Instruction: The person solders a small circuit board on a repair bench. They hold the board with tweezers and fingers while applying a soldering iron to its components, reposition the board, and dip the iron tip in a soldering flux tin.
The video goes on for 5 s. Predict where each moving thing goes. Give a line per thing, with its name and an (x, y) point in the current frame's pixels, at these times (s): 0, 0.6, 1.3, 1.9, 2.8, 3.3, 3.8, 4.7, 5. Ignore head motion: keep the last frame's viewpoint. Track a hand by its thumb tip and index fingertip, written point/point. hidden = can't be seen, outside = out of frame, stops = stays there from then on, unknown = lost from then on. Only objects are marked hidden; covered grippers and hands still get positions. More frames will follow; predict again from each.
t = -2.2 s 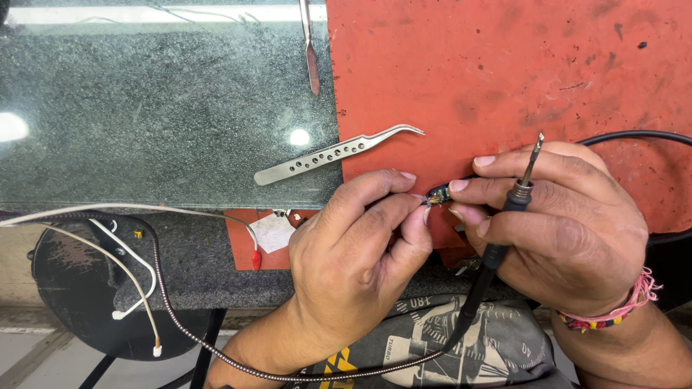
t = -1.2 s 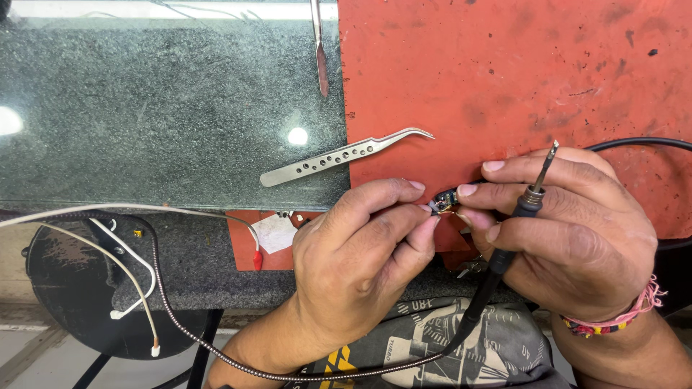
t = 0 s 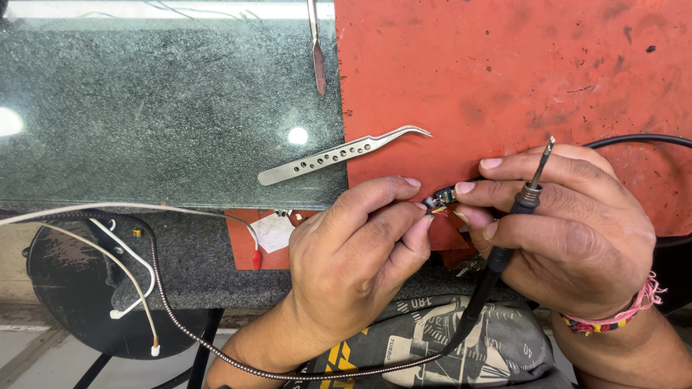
black soldering iron: (504, 249) (505, 253) (503, 250) (505, 249) (503, 246) (507, 247) (506, 248) (516, 252) (571, 265)
small circuit board on black cable: (446, 196) (444, 198) (444, 195) (444, 196) (445, 195) (447, 195) (447, 195) (453, 194) (474, 191)
left hand: (427, 221)/(417, 208) (429, 218)/(415, 207) (426, 217)/(418, 201) (424, 227)/(421, 200) (423, 219)/(420, 200) (427, 218)/(419, 200) (427, 218)/(420, 200) (426, 223)/(429, 198) (429, 221)/(430, 198)
right hand: (456, 206)/(496, 212) (457, 207)/(496, 212) (459, 207)/(490, 215) (456, 207)/(495, 209) (456, 204)/(492, 209) (459, 204)/(494, 209) (461, 203)/(494, 210) (468, 212)/(507, 225) (496, 228)/(556, 230)

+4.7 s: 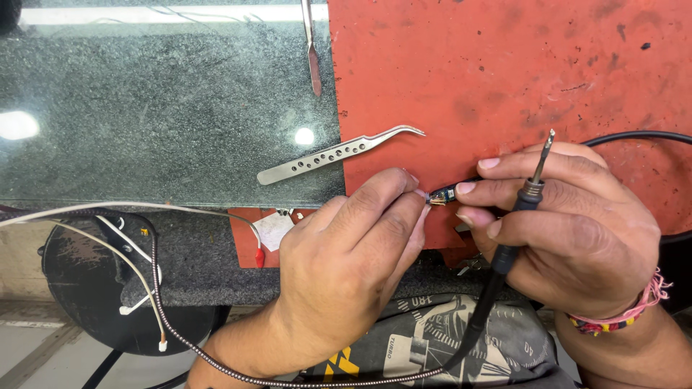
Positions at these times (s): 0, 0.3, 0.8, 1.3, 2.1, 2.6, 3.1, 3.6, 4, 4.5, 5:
black soldering iron: (508, 251) (560, 263) (620, 274) (628, 304) (563, 298) (575, 292) (612, 223) (608, 212) (616, 203) stops
small circuit board on black cable: (446, 193) (466, 191) (477, 190) (477, 191) (480, 188) (483, 186) (463, 191) (466, 180) (471, 179) stops
cable end with thin colored wires: (428, 199) (431, 200) (431, 202) (432, 203) (434, 203) (436, 204) (439, 199) (439, 191) (445, 188) (442, 189) (439, 186)
curved metal tweezers: (335, 153) (335, 153) (335, 153) (335, 153) (335, 153) (335, 153) (335, 153) (335, 153) (348, 147) (343, 157) (343, 157)
left hand: (420, 222)/(421, 198) (421, 220)/(422, 197) (417, 231)/(424, 200) (414, 234)/(425, 201) (421, 226)/(426, 206) (425, 227)/(428, 205) (430, 224)/(430, 202) (434, 214)/(429, 195) (434, 201)/(431, 191) (430, 205)/(428, 191) (424, 204)/(426, 178)
right hand: (462, 211)/(499, 224) (488, 227)/(546, 228) (560, 260)/(599, 235) (571, 282)/(564, 259) (482, 254)/(513, 256) (496, 263)/(518, 257) (538, 219)/(569, 212) (529, 205)/(552, 192) (535, 199)/(562, 185) (543, 205)/(567, 191) (541, 202)/(565, 188)

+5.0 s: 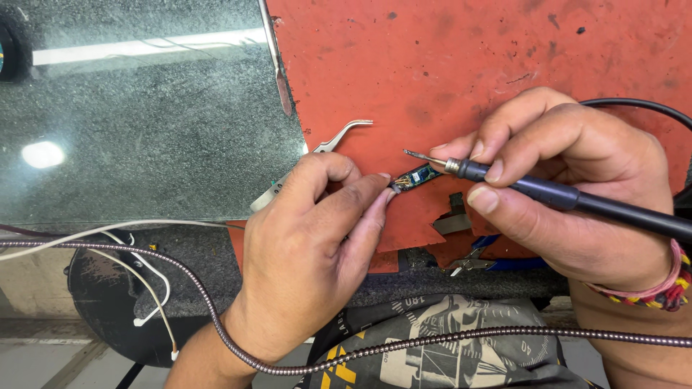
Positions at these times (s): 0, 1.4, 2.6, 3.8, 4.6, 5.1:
black soldering iron: (546, 192) (548, 199) (538, 241) (534, 245) stops
small circuit board on black cable: (419, 176) (422, 175) (433, 171) stops
left hand: (383, 203)/(382, 179) (391, 201)/(388, 181) (394, 194)/(389, 175) (395, 193)/(390, 176) (399, 199)/(393, 178) (399, 198)/(395, 177)
right hand: (483, 194)/(497, 179) (477, 204)/(496, 189) (477, 245)/(507, 239) (479, 260)/(500, 244) (473, 253)/(500, 237) (476, 257)/(490, 240)

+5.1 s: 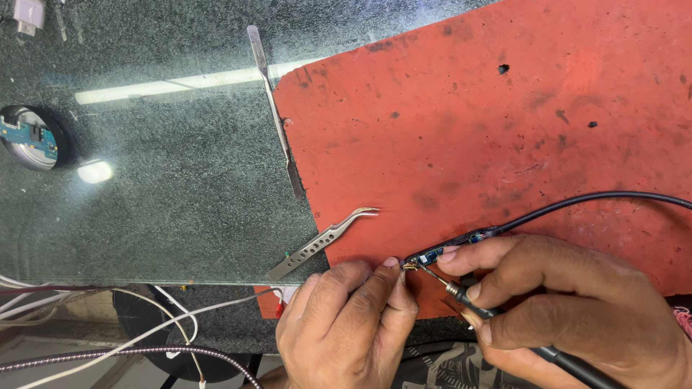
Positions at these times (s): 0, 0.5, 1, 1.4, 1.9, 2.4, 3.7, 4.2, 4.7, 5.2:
right hand: (481, 347)/(494, 334) (473, 340)/(491, 332) (477, 343)/(499, 334) (479, 343)/(501, 335) (488, 341)/(496, 334) (487, 341)/(492, 330) (471, 335)/(495, 330) (465, 326)/(500, 326) (471, 328)/(501, 326) (472, 324)/(505, 329)

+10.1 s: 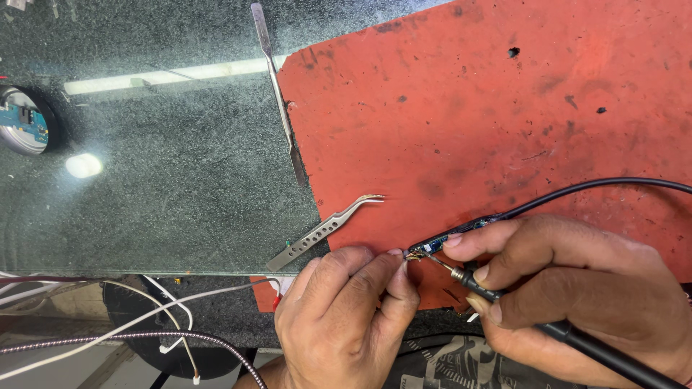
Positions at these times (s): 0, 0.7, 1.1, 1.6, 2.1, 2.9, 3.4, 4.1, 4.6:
black soldering iron: (548, 325) (550, 325) (559, 324) (545, 306) (538, 301) (537, 302) (533, 302) (530, 303) (540, 302)
small circuit board on black cable: (439, 242) (438, 243) (438, 244) (427, 252) stops
cable end with thin colored wires: (410, 256) (409, 257) (408, 258) (403, 241) (398, 243) (398, 242) (397, 243) (397, 245) (396, 269)
left hand: (404, 267)/(393, 258) (403, 269)/(393, 258) (401, 270)/(393, 257) (399, 261)/(388, 242) (395, 263)/(385, 244) (398, 264)/(385, 242) (396, 264)/(385, 246) (397, 268)/(387, 244) (393, 287)/(381, 264)
right hand: (481, 311)/(510, 315) (482, 313)/(513, 318) (486, 308)/(518, 315) (476, 298)/(501, 297) (476, 298)/(493, 292) (473, 300)/(492, 296) (472, 299)/(488, 295) (469, 298)/(487, 295) (472, 294)/(498, 291)

